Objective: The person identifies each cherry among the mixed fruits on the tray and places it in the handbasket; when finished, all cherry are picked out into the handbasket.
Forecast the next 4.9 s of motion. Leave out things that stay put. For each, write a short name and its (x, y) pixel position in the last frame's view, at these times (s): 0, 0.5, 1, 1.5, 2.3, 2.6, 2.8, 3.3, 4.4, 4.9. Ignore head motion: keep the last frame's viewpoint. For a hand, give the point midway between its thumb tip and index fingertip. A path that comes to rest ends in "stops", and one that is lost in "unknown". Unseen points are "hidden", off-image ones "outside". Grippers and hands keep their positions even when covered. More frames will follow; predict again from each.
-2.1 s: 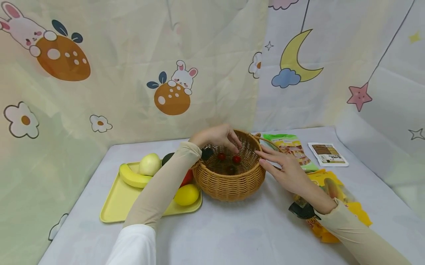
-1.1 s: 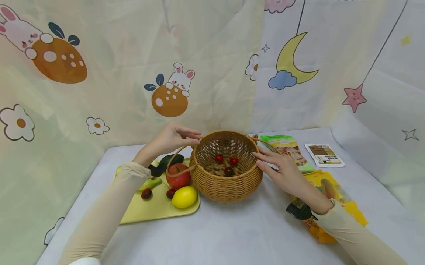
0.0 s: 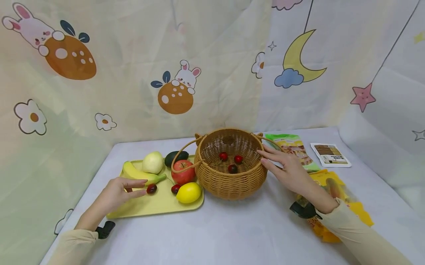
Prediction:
dark red cherry: (151, 189) (152, 188) (153, 188) (153, 188) (150, 189) (150, 189) (153, 183) (175, 157) (236, 137) (245, 145)
left hand: (147, 188) (152, 189) (155, 189) (155, 189) (152, 190) (151, 190) (154, 186) (176, 159) (238, 137) (248, 147)

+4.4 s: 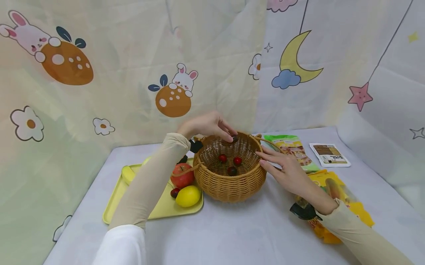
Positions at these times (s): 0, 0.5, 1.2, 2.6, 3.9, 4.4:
dark red cherry: (234, 139) (244, 147) (243, 150) (247, 170) stops
left hand: (236, 139) (247, 148) (245, 150) (229, 133) (163, 193) (171, 192)

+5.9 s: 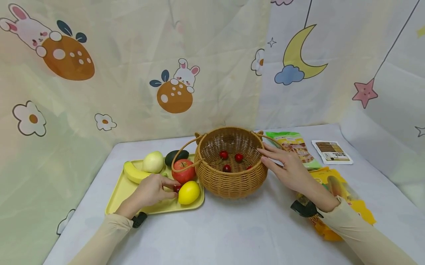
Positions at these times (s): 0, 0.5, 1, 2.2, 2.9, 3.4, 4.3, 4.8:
dark red cherry: (177, 188) (178, 190) (176, 190) (165, 157) (208, 134) (235, 139) (246, 149) (245, 162)
left hand: (179, 192) (181, 193) (179, 193) (166, 160) (209, 135) (237, 139) (249, 150) (250, 149)

